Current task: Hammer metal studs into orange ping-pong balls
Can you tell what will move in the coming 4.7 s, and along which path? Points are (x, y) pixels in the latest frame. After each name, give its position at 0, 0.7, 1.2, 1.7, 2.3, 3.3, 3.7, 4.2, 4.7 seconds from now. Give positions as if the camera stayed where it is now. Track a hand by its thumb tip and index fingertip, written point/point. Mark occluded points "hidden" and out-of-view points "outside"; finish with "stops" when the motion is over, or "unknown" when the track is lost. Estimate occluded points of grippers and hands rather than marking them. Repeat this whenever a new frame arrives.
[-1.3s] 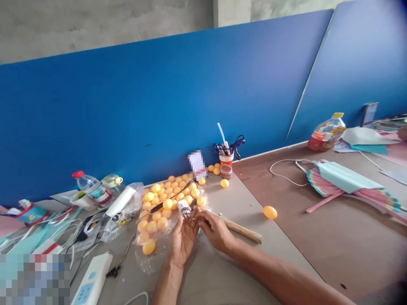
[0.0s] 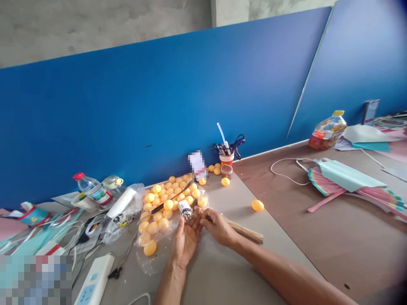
metal-studded ball: (188, 214) (194, 218) (194, 219) (194, 218) (188, 213) (188, 215) (190, 216) (197, 220) (195, 219)
left hand: (183, 214)/(194, 209) (199, 220)/(193, 209) (200, 221)/(192, 209) (199, 221)/(191, 210) (188, 215)/(190, 213) (187, 216)/(187, 211) (192, 218)/(189, 211) (203, 223)/(198, 213) (201, 222)/(195, 212)
right hand: (200, 221)/(206, 224) (203, 218)/(207, 222) (205, 212)/(208, 212) (205, 214)/(206, 213) (205, 215)/(207, 214) (204, 218)/(206, 217) stops

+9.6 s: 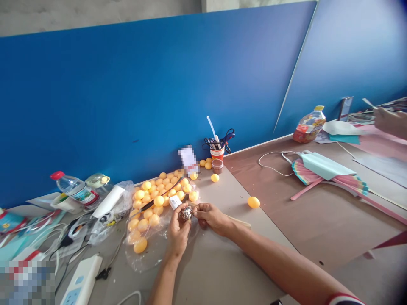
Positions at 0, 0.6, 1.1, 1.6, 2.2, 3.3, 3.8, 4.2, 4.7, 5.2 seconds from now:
metal-studded ball: (186, 213) (187, 215) (189, 215) (189, 214) (188, 215) (179, 216) (182, 217) (181, 214) (180, 217) (174, 214)
left hand: (191, 218)/(185, 205) (191, 219)/(186, 205) (188, 222)/(188, 207) (188, 221)/(188, 207) (191, 219)/(187, 207) (182, 212)/(180, 209) (191, 215)/(183, 208) (184, 212)/(181, 206) (172, 211)/(181, 212) (175, 212)/(176, 209)
right hand: (192, 214)/(196, 215) (191, 214)/(197, 215) (193, 217)/(199, 220) (193, 216)/(199, 218) (191, 215)/(198, 218) (198, 210)/(199, 208) (196, 212)/(197, 211) (196, 211)/(197, 210) (200, 219)/(196, 214) (195, 220)/(193, 218)

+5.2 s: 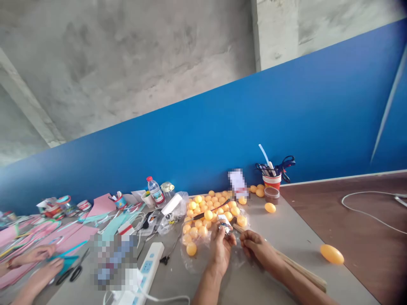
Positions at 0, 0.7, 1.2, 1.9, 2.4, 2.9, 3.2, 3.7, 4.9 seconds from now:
metal-studded ball: (224, 227) (215, 223) (188, 209) hidden hidden hidden hidden hidden hidden
orange ping-pong ball: (209, 215) (209, 215) (209, 215) (209, 215) (209, 215) (209, 215) (216, 221) (221, 221) (231, 228)
left hand: (225, 224)/(225, 223) (212, 218)/(214, 215) (187, 206)/(188, 205) (179, 196)/(181, 194) (211, 231)/(213, 224) (208, 221)/(208, 210) (215, 224)/(216, 213) (223, 222)/(219, 210) (230, 228)/(228, 222)
right hand: (244, 243)/(242, 241) (243, 242)/(241, 238) (246, 241)/(242, 235) (244, 240)/(240, 236) (243, 240)/(239, 237) (243, 240)/(239, 238) (243, 240)/(240, 237) (245, 237)/(242, 233) (245, 233)/(242, 232)

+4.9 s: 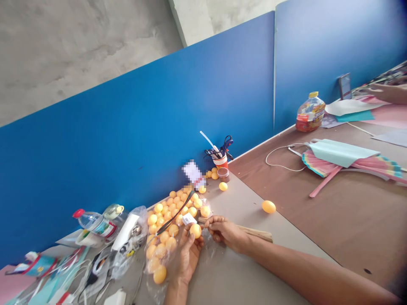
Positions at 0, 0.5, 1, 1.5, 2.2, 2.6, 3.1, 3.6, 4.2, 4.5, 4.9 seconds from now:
left hand: (195, 231)/(193, 224) (199, 235)/(195, 226) (198, 234)/(195, 226) (199, 234)/(195, 227) (201, 235)/(197, 227) stops
right hand: (209, 228)/(207, 227) (209, 226)/(208, 223) (211, 222)/(207, 218) (207, 224)/(209, 224) (205, 230)/(206, 231) stops

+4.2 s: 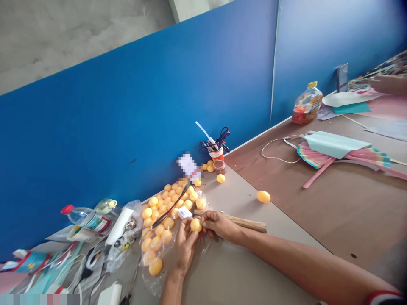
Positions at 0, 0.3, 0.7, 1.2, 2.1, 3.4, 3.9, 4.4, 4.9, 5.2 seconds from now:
orange ping-pong ball: (196, 225) (196, 225) (196, 225) (196, 225) (183, 222) (184, 223) (186, 223) (190, 224) (194, 224) (193, 224)
left hand: (198, 228)/(193, 220) (198, 228)/(193, 221) (198, 229)/(193, 221) (198, 229)/(193, 221) (183, 224)/(178, 212) (189, 227)/(182, 217) (189, 227)/(184, 217) unknown
right hand: (203, 226)/(202, 225) (203, 227)/(203, 225) (202, 226)/(204, 225) (203, 226)/(204, 225) (204, 231)/(199, 234) (209, 240)/(209, 241) (209, 243)/(208, 245) (203, 226)/(202, 227) (200, 224)/(201, 222) (198, 227)/(202, 226)

